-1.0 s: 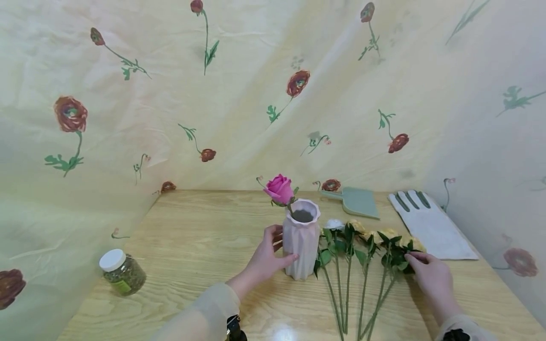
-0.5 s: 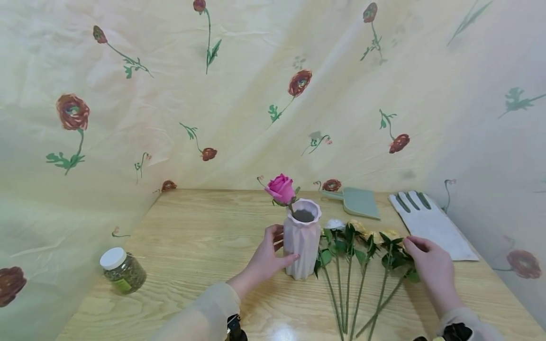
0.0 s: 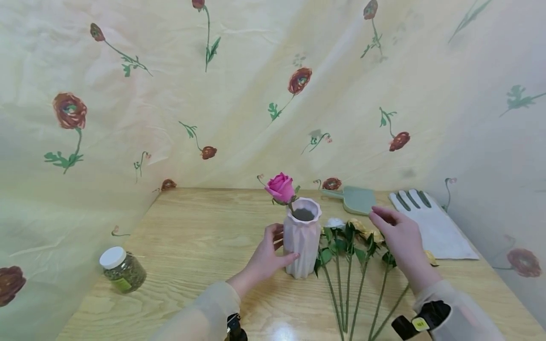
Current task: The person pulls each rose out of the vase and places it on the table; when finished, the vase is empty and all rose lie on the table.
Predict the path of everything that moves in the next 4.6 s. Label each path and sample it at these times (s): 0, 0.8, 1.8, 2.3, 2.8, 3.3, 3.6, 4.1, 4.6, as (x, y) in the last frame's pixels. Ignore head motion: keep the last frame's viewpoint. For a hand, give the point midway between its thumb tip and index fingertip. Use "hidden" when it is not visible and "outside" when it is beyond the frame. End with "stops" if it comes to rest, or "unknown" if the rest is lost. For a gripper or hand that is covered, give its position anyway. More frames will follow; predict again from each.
pink rose: (286, 199) (286, 199) (285, 201) (298, 191) (323, 173) (354, 164) (376, 163) (412, 170) (425, 190)
right hand: (380, 210) (314, 206) (299, 209) (309, 198) (330, 176) (361, 164) (389, 157) (430, 162) (450, 180)

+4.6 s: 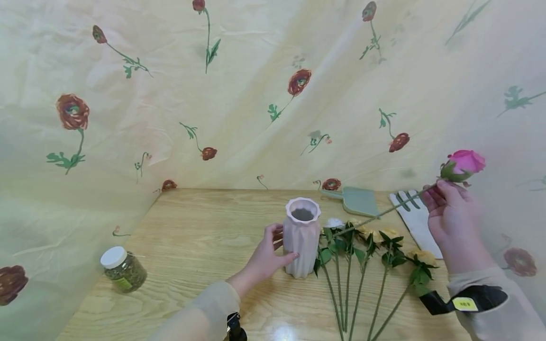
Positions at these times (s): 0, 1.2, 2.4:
pink rose: (424, 190) (420, 283) hidden
right hand: (448, 180) (443, 266) unknown

